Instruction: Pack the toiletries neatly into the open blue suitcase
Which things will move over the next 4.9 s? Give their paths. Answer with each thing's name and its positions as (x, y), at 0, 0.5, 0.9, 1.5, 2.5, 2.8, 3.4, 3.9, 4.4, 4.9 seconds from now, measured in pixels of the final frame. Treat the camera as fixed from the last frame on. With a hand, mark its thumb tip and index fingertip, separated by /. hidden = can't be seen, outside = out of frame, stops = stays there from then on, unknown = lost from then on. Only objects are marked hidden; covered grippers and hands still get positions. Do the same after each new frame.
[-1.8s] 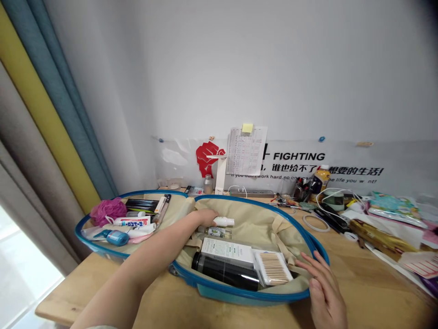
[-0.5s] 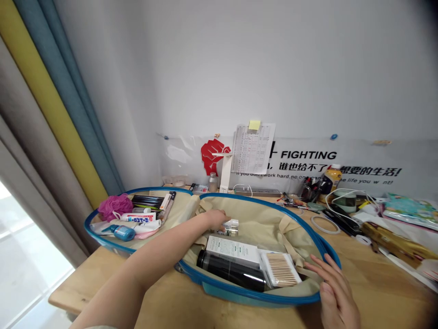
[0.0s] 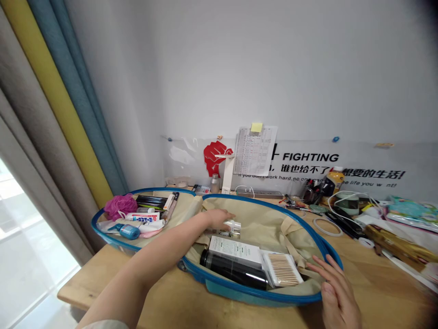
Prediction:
small white and orange box: (169, 202) (169, 202) (172, 199) (202, 184) (228, 216) (229, 216) (224, 216) stops
left hand: (231, 227)/(233, 217) (175, 197)/(172, 192) (171, 203)/(167, 200) (199, 191)/(197, 184) (227, 218)/(227, 213) (228, 217)/(227, 212) (227, 206)/(225, 201) (149, 214)/(147, 211) (142, 220)/(142, 215) (147, 220)/(147, 216)

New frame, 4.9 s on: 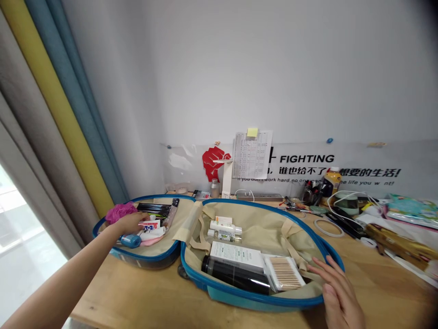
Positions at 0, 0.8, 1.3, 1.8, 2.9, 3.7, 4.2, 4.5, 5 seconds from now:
toothpaste tube: (150, 225) (149, 207) (260, 219) hidden (267, 233) stops
blue bottle: (129, 240) (129, 240) (129, 240) (129, 240) (129, 240) (129, 240) (129, 240) (148, 236) (177, 202)
left hand: (147, 228)/(148, 223) (152, 208)/(152, 208) (249, 218)/(257, 213) unknown

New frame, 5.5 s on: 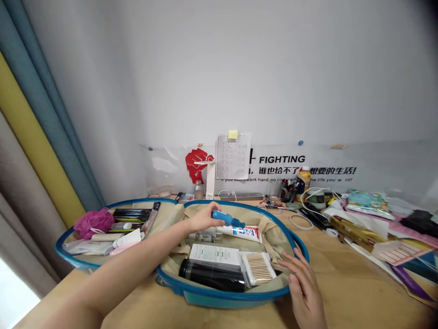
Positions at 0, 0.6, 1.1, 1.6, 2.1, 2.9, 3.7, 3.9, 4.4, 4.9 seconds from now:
blue bottle: (226, 218) (244, 235) (245, 240) (244, 241) (244, 240) (239, 240) stops
slim green and pink box: hidden hidden hidden hidden hidden (134, 224) (134, 224) (137, 221) (188, 200) (215, 241)
left hand: (224, 223)/(222, 212) (242, 239)/(241, 233) (243, 243)/(243, 238) (236, 239)/(235, 234) (237, 243)/(236, 235) (128, 226)/(134, 223) (138, 222)/(137, 217) (138, 220)/(136, 217) (177, 199)/(183, 196) (216, 241)/(215, 238)

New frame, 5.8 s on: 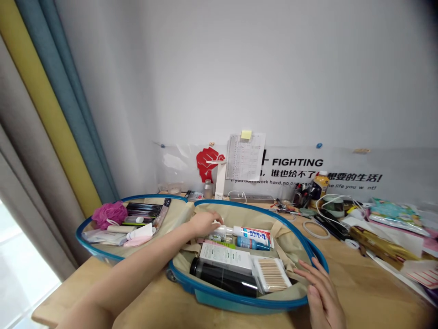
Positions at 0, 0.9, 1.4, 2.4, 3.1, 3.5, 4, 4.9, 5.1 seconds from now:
slim green box: (142, 215) (142, 215) (145, 218) (209, 207) (226, 238) (227, 241) (224, 243) (220, 240) (220, 240)
left hand: (219, 227)/(219, 224) (143, 226)/(142, 222) (144, 226)/(143, 222) (198, 209)/(203, 205) (223, 242)/(225, 235) (222, 244)/(221, 240) (222, 243)/(223, 239) (145, 219)/(144, 213) (145, 219)/(144, 214)

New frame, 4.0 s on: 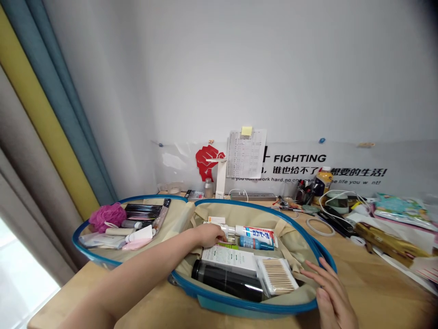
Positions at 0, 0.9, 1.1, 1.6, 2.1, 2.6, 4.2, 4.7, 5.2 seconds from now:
slim pink box: hidden hidden (144, 215) (146, 206) (216, 220) (227, 243) stops
flat white packet: (142, 233) (142, 233) (142, 233) (142, 233) (142, 233) (142, 233) (142, 233) (144, 232) (147, 221)
left hand: (225, 244)/(225, 240) (145, 220)/(144, 215) (145, 220)/(144, 215) (149, 212)/(147, 209) (206, 217)/(211, 218) (225, 242)/(225, 240) unknown

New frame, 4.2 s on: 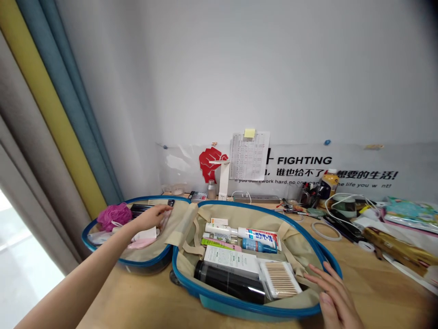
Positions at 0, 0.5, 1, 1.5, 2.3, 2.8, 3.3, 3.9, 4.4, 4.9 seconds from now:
flat white packet: (146, 233) (148, 232) (151, 222) (215, 224) (222, 234) stops
small tube with white cap: (138, 224) (138, 224) (138, 224) (138, 224) (138, 224) (138, 224) (138, 224) (139, 223) (182, 198) (223, 223)

